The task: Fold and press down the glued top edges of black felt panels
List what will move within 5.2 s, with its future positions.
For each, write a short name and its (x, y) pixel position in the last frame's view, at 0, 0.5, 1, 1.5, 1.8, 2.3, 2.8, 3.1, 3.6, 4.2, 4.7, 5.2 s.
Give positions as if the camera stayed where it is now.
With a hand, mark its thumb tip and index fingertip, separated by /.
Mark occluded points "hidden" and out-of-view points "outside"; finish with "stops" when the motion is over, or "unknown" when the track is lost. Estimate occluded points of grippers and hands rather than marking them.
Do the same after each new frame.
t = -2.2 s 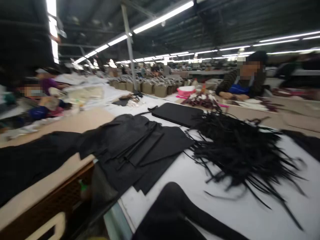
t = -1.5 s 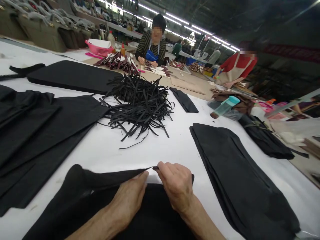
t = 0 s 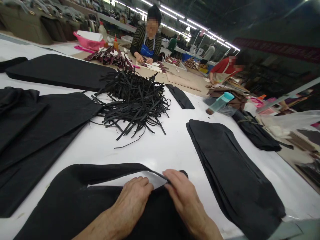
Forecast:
black felt panel with slot: (113, 210) (118, 210) (122, 213) (120, 212) (114, 213) (117, 212) (119, 212) (120, 213) (123, 214) (124, 206) stops
left hand: (147, 190)/(151, 196) (146, 190)/(148, 196) (84, 190)/(97, 192) (90, 190)/(100, 190) (96, 187)/(107, 184) (110, 189)/(118, 192) (108, 195)/(120, 192) (111, 199)/(123, 190) (118, 204)/(129, 187) (119, 207)/(133, 190) (130, 203)/(142, 191) (148, 198)/(165, 188)
right hand: (171, 180)/(163, 171) (163, 192)/(154, 191) (165, 185)/(160, 191) (134, 189)/(129, 194) (134, 187)/(130, 193) (133, 188)/(129, 191) (131, 194)/(126, 190) (132, 197)/(127, 190) (150, 196)/(144, 190) (176, 196)/(167, 186) (177, 186)/(172, 189) (175, 181)/(175, 185)

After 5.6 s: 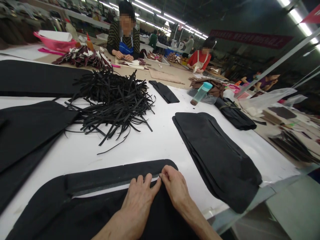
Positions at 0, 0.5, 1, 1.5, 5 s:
black felt panel with slot: (110, 211) (105, 220) (100, 224) (100, 220) (104, 218)
left hand: (143, 209)/(160, 178) (141, 208)/(151, 193) (55, 212)/(79, 201) (60, 217)/(76, 205) (41, 210)/(59, 200)
right hand: (165, 174)/(165, 180) (168, 176)/(166, 173) (101, 201)/(91, 206) (96, 201)/(86, 199) (158, 183)/(156, 177)

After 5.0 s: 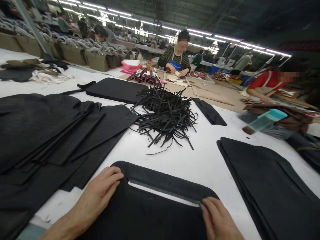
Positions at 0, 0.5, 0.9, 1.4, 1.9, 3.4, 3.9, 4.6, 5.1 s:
black felt panel with slot: (153, 213) (150, 211) (151, 209) (151, 210) (151, 209) (151, 212) (154, 212) (151, 209) (150, 207)
left hand: (119, 180)/(127, 179) (128, 179)/(135, 185) (132, 179)/(134, 186) (132, 177)/(134, 183) (134, 174)/(135, 180) (120, 182)/(133, 179) (138, 194)/(155, 186) (146, 198)/(157, 186) (158, 196)/(174, 188)
right hand: (201, 210)/(199, 202) (145, 189)/(141, 187) (146, 181)/(144, 186) (157, 185)/(154, 190) (163, 184)/(160, 188) (164, 183)/(161, 186) (173, 191)/(168, 183) (184, 189)/(181, 192) (184, 188)/(182, 193)

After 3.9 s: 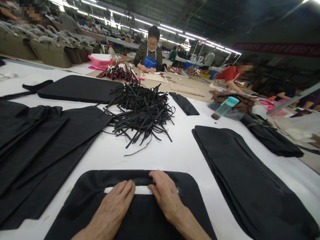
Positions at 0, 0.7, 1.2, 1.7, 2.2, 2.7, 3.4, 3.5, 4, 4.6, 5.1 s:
black felt panel with slot: (135, 213) (132, 212) (131, 210) (132, 206) (134, 203) (133, 202) (132, 204) (132, 205) (132, 206) (131, 212) (131, 217)
left hand: (116, 201)/(135, 187) (126, 202)/(137, 186) (138, 196)/(155, 183) (152, 197)/(157, 184) (157, 198)/(166, 185) (163, 194)/(175, 185) (148, 200)/(158, 186) (148, 199)/(159, 186) (143, 198)/(157, 187) (155, 210)/(165, 196) (126, 213)/(137, 197)
right hand: (154, 186)/(148, 180) (164, 181)/(162, 185) (164, 181)/(163, 185) (175, 186)/(174, 188) (175, 186)/(176, 185) (182, 184)/(182, 184) (170, 186)/(175, 190) (169, 186)/(174, 189) (185, 188)/(184, 188) (180, 196)/(180, 201) (177, 194)/(181, 203)

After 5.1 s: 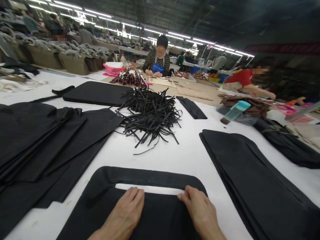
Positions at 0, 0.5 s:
left hand: (136, 207)/(145, 193) (110, 214)/(128, 200)
right hand: (184, 196)/(188, 204) (177, 195)/(171, 181)

